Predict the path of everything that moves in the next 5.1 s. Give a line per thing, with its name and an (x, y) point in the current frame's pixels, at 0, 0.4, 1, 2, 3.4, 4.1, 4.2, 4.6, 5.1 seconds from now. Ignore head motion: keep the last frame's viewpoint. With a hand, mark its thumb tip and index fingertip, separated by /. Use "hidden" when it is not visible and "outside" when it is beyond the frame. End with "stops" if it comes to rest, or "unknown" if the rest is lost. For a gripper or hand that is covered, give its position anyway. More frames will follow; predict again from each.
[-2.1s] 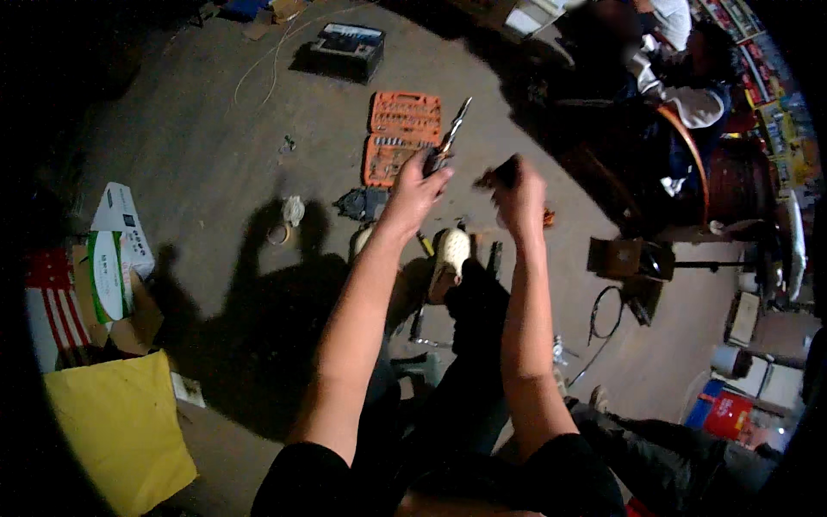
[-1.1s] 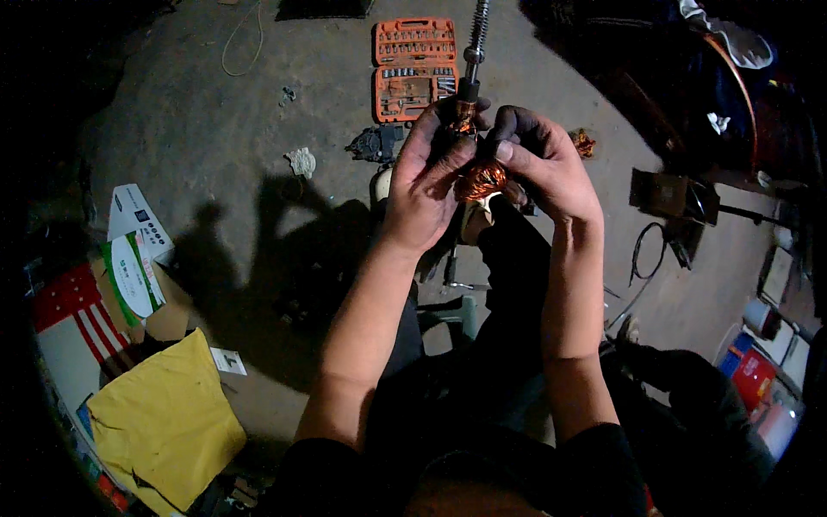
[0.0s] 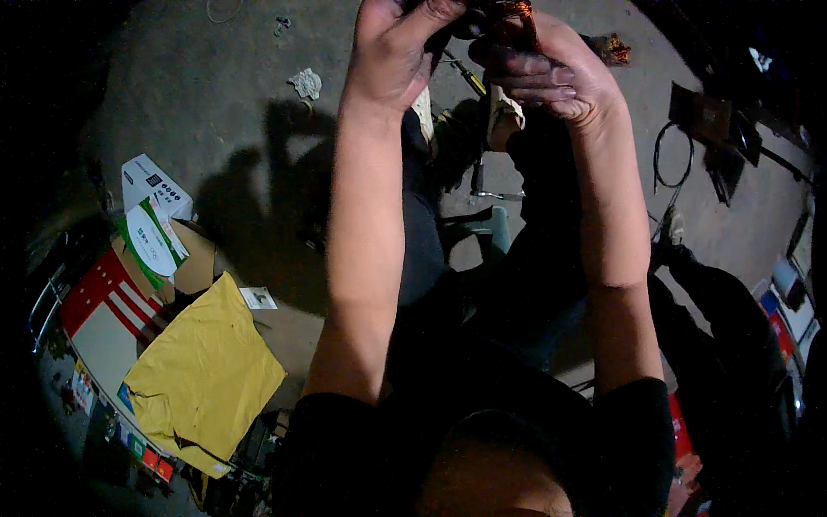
motor armature with worm shaft: (468, 16) (477, 39) (343, 15) (411, 159) (456, 484) (465, 491) (465, 491) (473, 495) (497, 478)
bundle of copper wire: (516, 19) (524, 53) (384, 14) (454, 198) (467, 487) (475, 493) (476, 493) (482, 496) (505, 483)
bent hook tool with black and yellow handle: hidden hidden (465, 74) (576, 148) (526, 453) (529, 439) (526, 439) (515, 431) (512, 424)
left hand: outside outside (353, 6)/(355, 7) (449, 233)/(422, 168) (454, 504)/(462, 463) (469, 503)/(472, 477) (470, 503)/(472, 477) (470, 505)/(481, 482) (487, 492)/(500, 466)
right hand: (508, 22)/(477, 21) (494, 50)/(470, 61) (460, 68)/(474, 72) (546, 169)/(534, 139) (527, 462)/(525, 445) (529, 449)/(526, 431) (526, 449)/(520, 432) (516, 438)/(512, 429) (503, 420)/(518, 435)

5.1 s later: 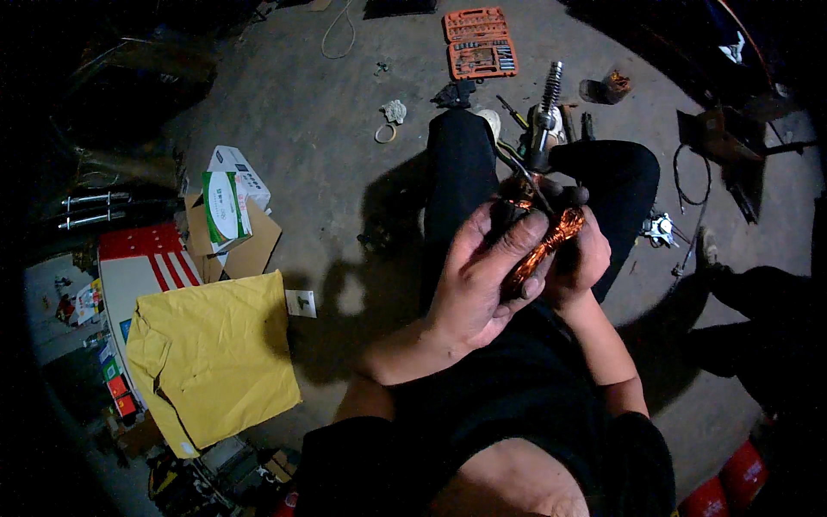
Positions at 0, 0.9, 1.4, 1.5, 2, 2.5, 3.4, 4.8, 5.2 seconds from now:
motor armature with worm shaft: (532, 174) (513, 169) (493, 159) (500, 160) (544, 167) (539, 149) (542, 157) (549, 152) (539, 145)
bundle of copper wire: (552, 240) (533, 241) (524, 213) (528, 214) (553, 211) (546, 209) (549, 221) (556, 230) (577, 198)
bent hook tool with black and yellow handle: (548, 207) (549, 233) (603, 209) (631, 208) (618, 128) (618, 124) (582, 221) (570, 221) (614, 185)
left hand: (527, 216)/(538, 198) (517, 219)/(516, 178) (516, 234)/(513, 170) (520, 234)/(511, 167) (539, 232)/(535, 167) (546, 203)/(528, 157) (542, 203)/(534, 156) (545, 195)/(556, 164) (565, 215)/(547, 155)
right hand: (540, 225)/(555, 209) (550, 240)/(549, 226) (597, 229)/(591, 223) (609, 218)/(604, 199) (574, 138)/(568, 136) (634, 126)/(604, 121) (584, 227)/(581, 233) (585, 219)/(559, 246) (605, 217)/(591, 170)

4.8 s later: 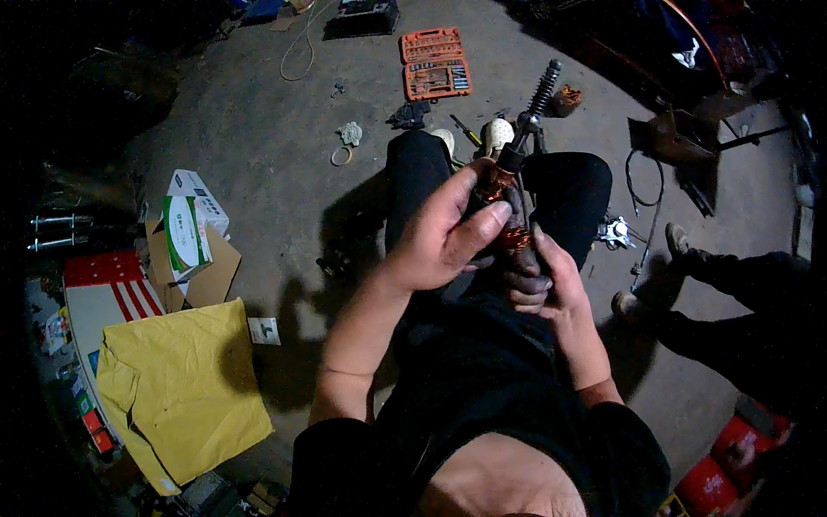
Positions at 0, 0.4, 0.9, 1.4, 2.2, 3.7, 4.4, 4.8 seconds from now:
motor armature with worm shaft: (505, 168) (496, 163) (495, 169) (471, 163) (482, 189) (451, 178) (453, 169) (473, 168)
bundle of copper wire: (516, 239) (533, 209) (524, 209) (518, 209) (512, 215) (509, 203) (515, 201) (518, 226)
bent hook tool with black and yellow handle: (527, 230) (567, 194) (553, 185) (557, 186) (569, 212) (552, 190) (563, 204) (568, 216)
left hand: (504, 207)/(512, 179) (523, 224)/(504, 171) (511, 245)/(487, 165) (510, 240)/(482, 160) (488, 241)/(469, 182) (498, 237)/(466, 181) (487, 209)/(469, 176) (497, 210)/(491, 183)
right hand: (541, 228)/(519, 255) (560, 223)/(545, 182) (527, 218)/(526, 172) (532, 215)/(524, 170) (510, 241)/(536, 179) (542, 224)/(523, 165) (513, 225)/(518, 190) (512, 246)/(529, 206)

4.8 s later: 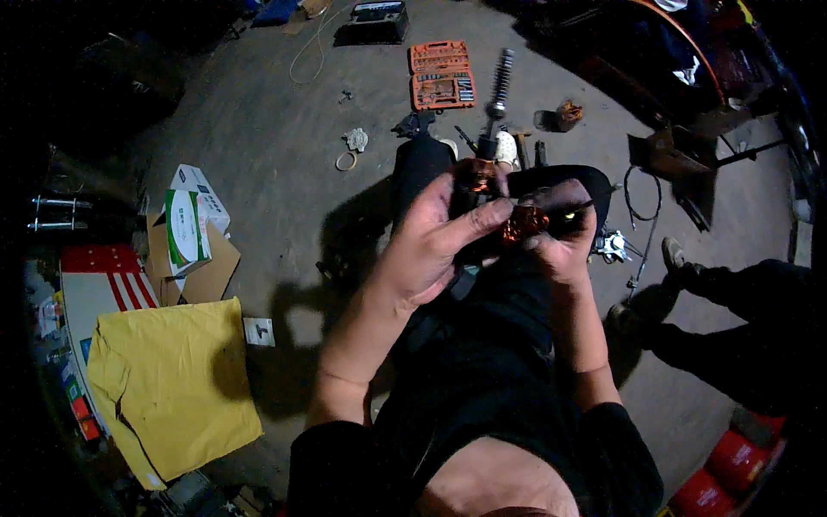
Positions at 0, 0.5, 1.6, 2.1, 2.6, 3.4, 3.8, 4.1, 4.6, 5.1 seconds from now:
motor armature with worm shaft: (485, 165) (493, 168) (536, 213) (533, 212) (533, 209) (527, 201) (520, 201) (522, 202) (514, 197) (488, 173)
bundle of copper wire: (523, 224) (531, 213) (504, 200) (471, 174) (485, 182) (476, 179) (472, 177) (466, 176) (488, 181) (497, 210)
bent hook tool with black and yellow handle: (570, 215) (571, 208) (649, 177) (638, 188) (631, 187) (606, 154) (595, 154) (598, 157) (602, 157) (565, 224)
left hand: (506, 203)/(500, 180) (510, 229)/(505, 179) (443, 218)/(481, 197) (509, 259)/(482, 202) (501, 244)/(483, 203) (520, 254)/(507, 207) (513, 255)/(495, 201) (511, 252)/(494, 201) (492, 239)/(480, 205) (441, 188)/(497, 209)
right hand: (517, 242)/(534, 205) (533, 226)/(543, 183) (636, 191)/(599, 154) (617, 197)/(589, 154) (613, 190)/(587, 151) (578, 143)/(556, 151) (579, 136)/(545, 140) (586, 146)/(556, 143) (583, 150)/(560, 138) (560, 245)/(546, 217)

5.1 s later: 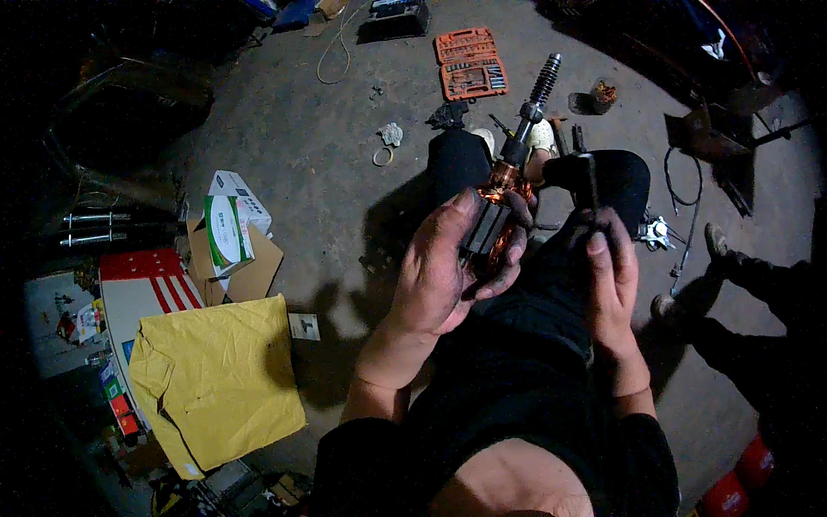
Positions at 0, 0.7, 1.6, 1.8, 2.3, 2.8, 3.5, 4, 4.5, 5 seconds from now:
motor armature with worm shaft: (508, 168) (498, 154) (497, 160) (497, 161) (497, 167) (498, 167) (497, 162) (505, 154) (515, 141) (511, 143)
bundle of copper wire: (519, 207) (507, 223) hidden hidden hidden hidden hidden hidden hidden hidden
bent hook tool with black and yellow handle: (596, 217) (556, 229) (558, 224) (559, 225) (553, 230) (549, 226) (548, 215) (536, 222) (553, 202) (539, 216)
left hand: (459, 187)/(520, 205) (451, 173)/(516, 196) (507, 214)/(520, 198) (520, 223)/(516, 185) (535, 239)/(512, 172) (517, 222)/(517, 198) (512, 204)/(523, 195) (506, 195)/(521, 180) (520, 174)/(520, 168) (506, 177)/(522, 175)
right hand: (590, 241)/(577, 210) (557, 244)/(551, 236) (557, 240)/(551, 232) (558, 242)/(552, 234) (555, 244)/(546, 239) (542, 247)/(541, 233) (544, 231)/(539, 223) (548, 226)/(536, 254) (551, 213)/(537, 218) (545, 217)/(540, 248)

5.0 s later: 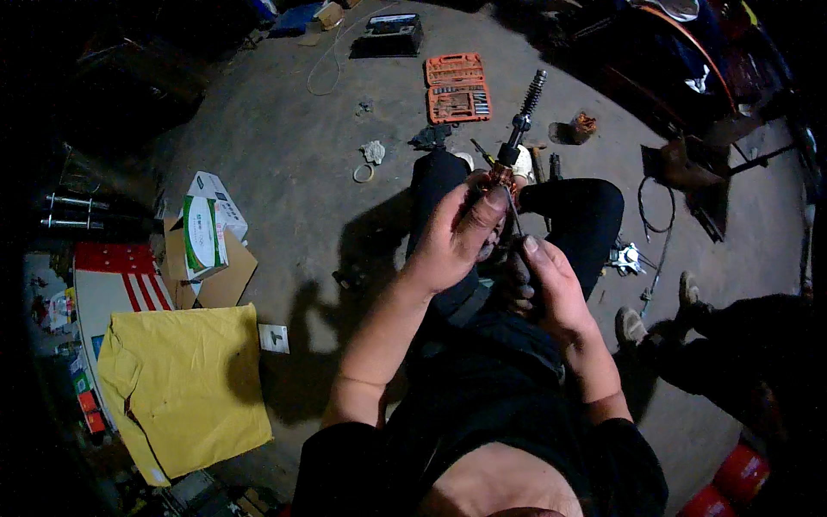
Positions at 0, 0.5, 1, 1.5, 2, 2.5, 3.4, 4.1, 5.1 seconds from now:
motor armature with worm shaft: (503, 168) (522, 187) (526, 181) (540, 194) (562, 195) (565, 223) (585, 176) (580, 181) (595, 154)
bundle of copper wire: hidden (533, 225) (510, 196) (484, 165) (517, 171) (519, 181) (440, 150) (519, 152) (453, 145)
bent hook tool with black and yellow handle: (522, 238) (518, 253) (585, 177) (601, 165) (617, 178) (624, 190) (652, 148) (637, 144) (645, 143)
left hand: (497, 200)/(510, 198) (492, 189)/(521, 223) (533, 214)/(527, 187) (541, 221)/(509, 180) (548, 221)/(538, 191) (527, 209)/(525, 199) (449, 164)/(454, 162) (535, 186)/(532, 168) (439, 159)/(451, 151)
right hand: (528, 239)/(522, 268) (525, 246)/(522, 278) (572, 179)/(557, 176) (584, 162)/(570, 165) (597, 176)/(589, 176) (619, 189)/(602, 184) (644, 145)/(631, 162) (625, 147)/(607, 153) (644, 146)/(623, 140)

